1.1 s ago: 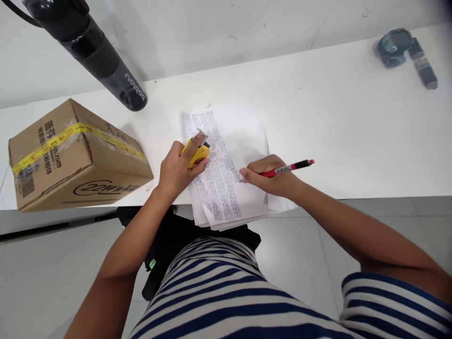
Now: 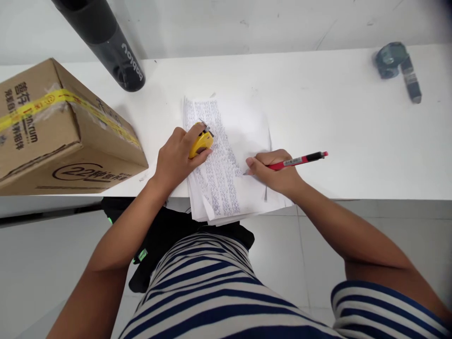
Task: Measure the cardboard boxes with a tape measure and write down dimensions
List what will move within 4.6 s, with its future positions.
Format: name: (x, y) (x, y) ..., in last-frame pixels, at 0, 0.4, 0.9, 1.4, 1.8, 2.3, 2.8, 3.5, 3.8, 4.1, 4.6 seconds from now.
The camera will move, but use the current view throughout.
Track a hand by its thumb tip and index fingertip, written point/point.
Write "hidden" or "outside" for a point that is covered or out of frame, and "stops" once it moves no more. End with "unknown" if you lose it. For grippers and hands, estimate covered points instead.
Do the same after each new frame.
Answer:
yellow tape measure: (202, 142) (201, 142) (201, 146) hidden outside (59, 52) (44, 94) (65, 186) (53, 189) (58, 196) hidden
red and black pen: (287, 164) (284, 165) (270, 166) (230, 174) (190, 183) stops
left hand: (205, 154)/(200, 127) (206, 153)/(197, 126) (207, 156)/(207, 138) unknown
right hand: (244, 162)/(273, 175) (243, 165)/(270, 179) (236, 162)/(237, 165) (112, 321)/outside (11, 273)/outside (93, 95)/(87, 66) (46, 143)/(57, 97) outside outside outside unknown

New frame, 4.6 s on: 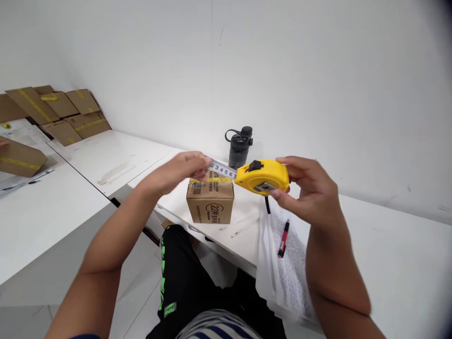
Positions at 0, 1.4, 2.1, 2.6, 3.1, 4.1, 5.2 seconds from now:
yellow tape measure: (263, 177) (239, 182) (251, 182) (242, 182) (243, 183) (309, 214) (286, 213)
red and black pen: (284, 238) (284, 238) (284, 238) (284, 238) (284, 238) (284, 238) (342, 260)
left hand: (215, 161)/(206, 173) (219, 175)/(206, 167) (185, 187)/(181, 187) unknown
right hand: (267, 191)/(273, 163) (228, 198)/(238, 168) (248, 191)/(246, 173) (239, 191)/(238, 173) (241, 192)/(240, 177) (341, 225)/(341, 201) (307, 245)/(315, 265)

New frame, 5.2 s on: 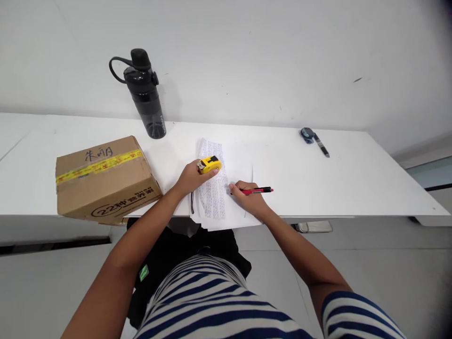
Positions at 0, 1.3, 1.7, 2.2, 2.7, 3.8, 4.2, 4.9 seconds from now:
red and black pen: (252, 191) (255, 190) (254, 190) (254, 189) (254, 189) (247, 211) (228, 193) (217, 200)
left hand: (218, 171)/(211, 168) (202, 166)/(205, 152) (203, 165)/(206, 154) (209, 164)/(216, 158) (212, 165)/(217, 160) (199, 169)/(197, 158) (195, 168)/(196, 157) (212, 164)/(204, 158)
right hand: (230, 185)/(238, 197) (230, 185)/(234, 197) (232, 185)/(237, 197) (233, 185)/(241, 197) (232, 185)/(240, 198) (231, 186)/(227, 192) (233, 181)/(236, 165) (212, 182)/(220, 160)

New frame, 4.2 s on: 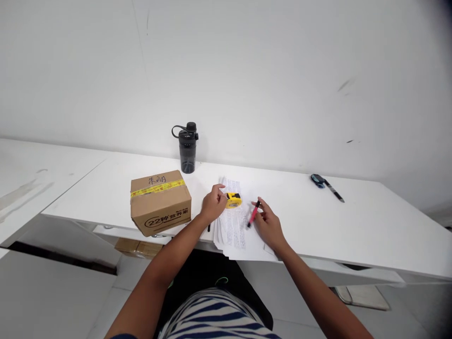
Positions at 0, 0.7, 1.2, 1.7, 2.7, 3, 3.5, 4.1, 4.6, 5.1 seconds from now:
yellow tape measure: (233, 200) (236, 200) (204, 184) (204, 173) (193, 179) (202, 175) (211, 178) (213, 181) stops
left hand: (222, 196)/(224, 188) (237, 194)/(230, 189) (181, 193)/(172, 183) (116, 206)/(112, 203) (135, 200)/(130, 212) (82, 217)/(70, 235) (40, 243)/(43, 257) (58, 242)/(69, 258) (89, 245)/(104, 252) (98, 250)/(116, 250)
right hand: (255, 211)/(257, 199) (236, 211)/(243, 192) (211, 196)/(209, 177) (208, 178)/(202, 166) (193, 186)/(190, 177) (203, 182)/(199, 170) (211, 186)/(207, 175) (212, 191)/(209, 180) stops

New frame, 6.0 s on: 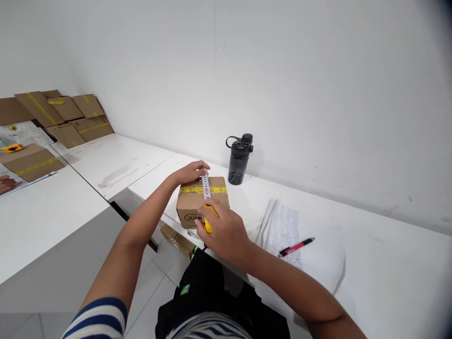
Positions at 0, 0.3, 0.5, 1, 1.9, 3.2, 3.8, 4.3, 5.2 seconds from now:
yellow tape measure: (209, 219) (206, 219) (206, 220) (206, 217) (237, 183) (221, 216) (244, 220) (230, 212) (238, 211)
small cardboard box with yellow tape: (201, 201) (201, 201) (201, 201) (201, 201) hidden (198, 202) (211, 211) stops
left hand: (209, 173)/(211, 172) (208, 177)/(211, 179) (209, 177)/(212, 179) (210, 177)/(212, 179) (206, 162)/(208, 171) (178, 196)/(180, 186) (202, 185)/(211, 186) (200, 181)/(200, 175) (204, 187)/(208, 180)
right hand: (199, 221)/(198, 215) (191, 234)/(194, 210) (197, 236)/(193, 210) (196, 235)/(199, 194) (233, 189)/(233, 171) (214, 240)/(210, 197) (242, 249)/(226, 203) (228, 236)/(217, 199) (238, 234)/(222, 199)

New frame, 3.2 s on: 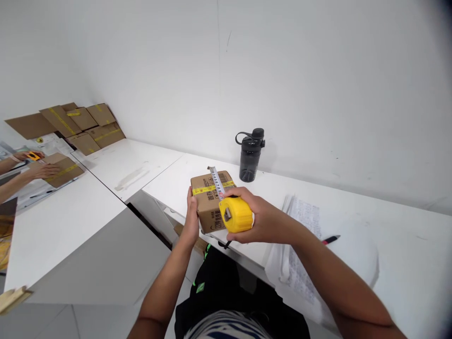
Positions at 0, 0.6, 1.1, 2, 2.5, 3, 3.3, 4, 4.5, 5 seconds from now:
yellow tape measure: (236, 214) (262, 217) (245, 209) (254, 208) (263, 217) (261, 217) stops
small cardboard box with yellow tape: (211, 201) (225, 209) stops
left hand: (190, 196)/(192, 186) (214, 184)/(223, 183) (212, 179)/(212, 173) (216, 186)/(219, 178) (215, 186)/(220, 179) (214, 186)/(220, 179) (215, 186)/(220, 179) stops
right hand: (231, 238)/(223, 195) (261, 248)/(240, 200) (245, 234)/(231, 197) (255, 232)/(236, 196) (266, 243)/(240, 202) (263, 244)/(239, 203) (265, 245)/(239, 202) (269, 236)/(246, 191) (268, 235)/(245, 197) (267, 235)/(242, 196)

